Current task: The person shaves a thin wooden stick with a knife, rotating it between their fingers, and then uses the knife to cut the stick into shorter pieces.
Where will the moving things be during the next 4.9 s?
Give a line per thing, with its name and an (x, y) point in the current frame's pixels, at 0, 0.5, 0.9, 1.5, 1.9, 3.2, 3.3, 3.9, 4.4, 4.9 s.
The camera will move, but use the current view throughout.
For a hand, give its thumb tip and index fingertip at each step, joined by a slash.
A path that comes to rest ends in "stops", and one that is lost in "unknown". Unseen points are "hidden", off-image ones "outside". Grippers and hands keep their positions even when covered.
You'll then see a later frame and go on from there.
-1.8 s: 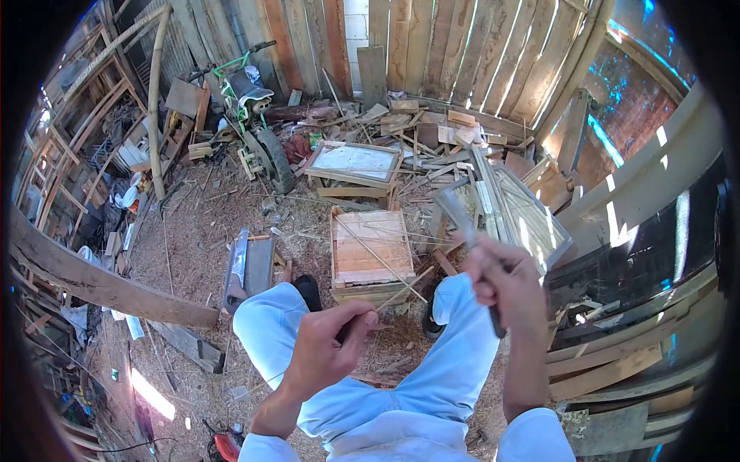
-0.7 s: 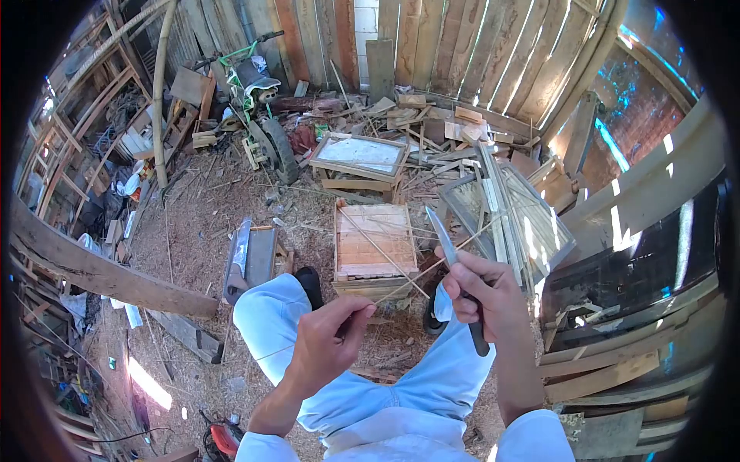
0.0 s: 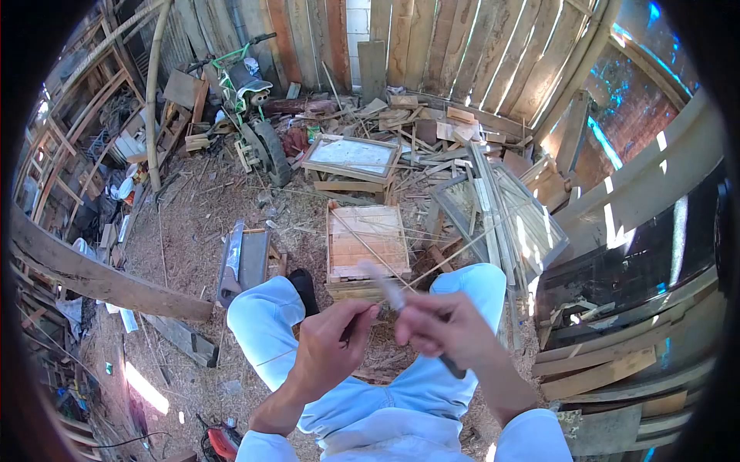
knife with dark handle: (406, 312) (419, 300) (430, 290) (429, 293) (422, 299) (404, 315) (408, 310) (410, 308) (431, 292) (453, 278)
right hand: (411, 304)/(393, 296) (423, 298)/(402, 290) (433, 286)/(413, 270) (435, 288)/(415, 277) (433, 291)/(413, 281) (403, 314)/(388, 314) (405, 311)/(388, 312) (411, 309)/(393, 316) (435, 285)/(414, 283) (457, 270)/(439, 275)

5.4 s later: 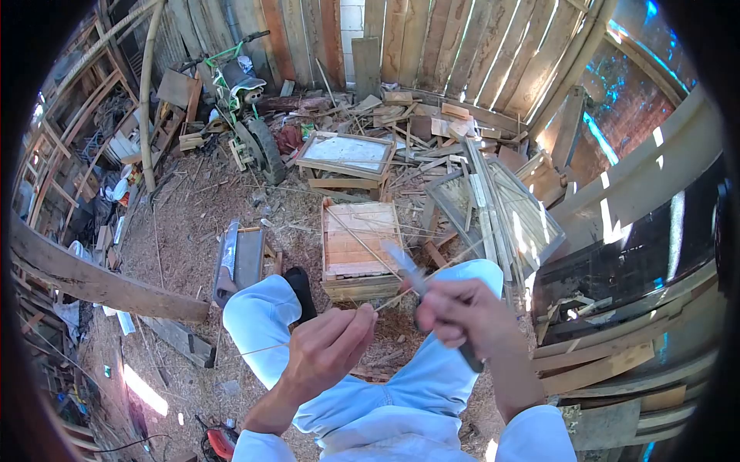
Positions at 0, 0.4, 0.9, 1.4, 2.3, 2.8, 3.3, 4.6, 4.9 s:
knife with dark handle: (428, 297) (444, 284) (457, 266) (447, 269) (489, 252) (416, 282) (408, 298) (445, 271) (492, 241)
thin wooden stick: (380, 306) (376, 304) (370, 289) (372, 291) (370, 291) (379, 272) (385, 289) (372, 290) (366, 291)
left hand: (370, 321)/(372, 305) (365, 318)/(367, 304) (351, 304)/(352, 295) (353, 304)/(359, 297) (342, 308)/(348, 299) (364, 280)/(364, 272) (375, 296)/(374, 288) (350, 302)/(352, 299) (346, 301)/(344, 300)
right hand: (433, 294)/(410, 282) (445, 277)/(422, 268) (458, 259)/(443, 261) (451, 262)/(432, 260) (492, 239)/(474, 224) (417, 277)/(402, 250) (409, 296)/(389, 284) (461, 254)/(438, 236) (494, 229)/(474, 211)

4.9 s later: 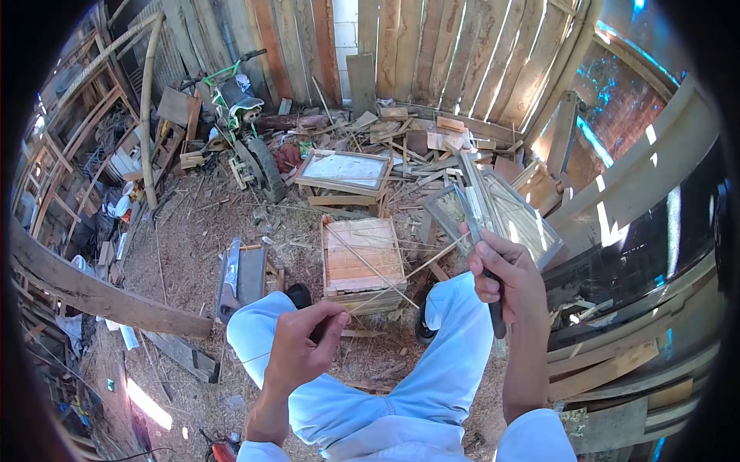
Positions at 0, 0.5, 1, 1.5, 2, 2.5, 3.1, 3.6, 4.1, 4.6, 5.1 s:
knife with dark handle: (481, 252) (455, 282) (420, 283) (393, 301) (425, 287) (448, 275) (446, 268) (462, 263) (458, 268) (457, 262) (454, 267)
thin wooden stick: (363, 304) (363, 297) (369, 286) (363, 293) (361, 297) (355, 295) (354, 301) (350, 291) (353, 304) (357, 290) (359, 293)
left hand: (344, 314)/(343, 313) (350, 305)/(348, 303) (364, 293)/(363, 290) (354, 305)/(353, 299) (345, 307)/(344, 303) (330, 308)/(329, 303) (337, 312)/(333, 310) (316, 307)/(317, 305) (325, 317)/(325, 312) (342, 300)/(340, 295) (334, 311)/(336, 302)
right hand: (483, 240)/(464, 224) (460, 273)/(441, 251) (421, 276)/(407, 257) (399, 289)/(385, 281) (427, 280)/(418, 288) (450, 266)/(431, 251) (444, 263)/(428, 249) (464, 257)/(447, 248) (461, 260)/(445, 252) (458, 252)/(445, 248) (457, 261)/(439, 245)

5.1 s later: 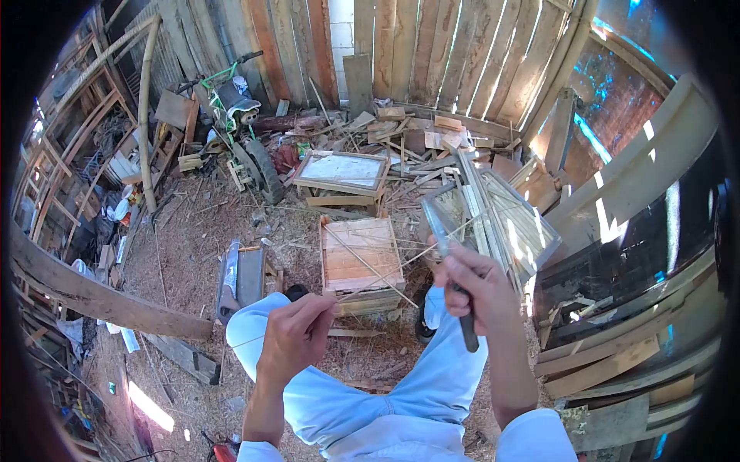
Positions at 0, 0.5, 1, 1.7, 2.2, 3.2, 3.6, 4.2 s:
knife with dark handle: (450, 266) (455, 265) (468, 256) (395, 278) (416, 274) (407, 275) (414, 261) (394, 291)
thin wooden stick: (355, 292) (352, 292) (347, 288) (314, 197) (279, 226) (284, 214) (259, 214) (267, 217)
left hand: (331, 310)/(333, 302) (321, 308)/(321, 303) (313, 302)/(312, 298) (338, 235)/(337, 228) (197, 187)/(201, 179) (305, 230)/(309, 225) (256, 211)/(259, 206) (268, 215)/(272, 208)
right hand: (452, 259)/(434, 243) (456, 257)/(439, 244) (468, 245)/(455, 227) (373, 281)/(372, 277) (407, 282)/(408, 277) (389, 279)/(389, 278) (408, 254)/(406, 242) (375, 297)/(379, 295)

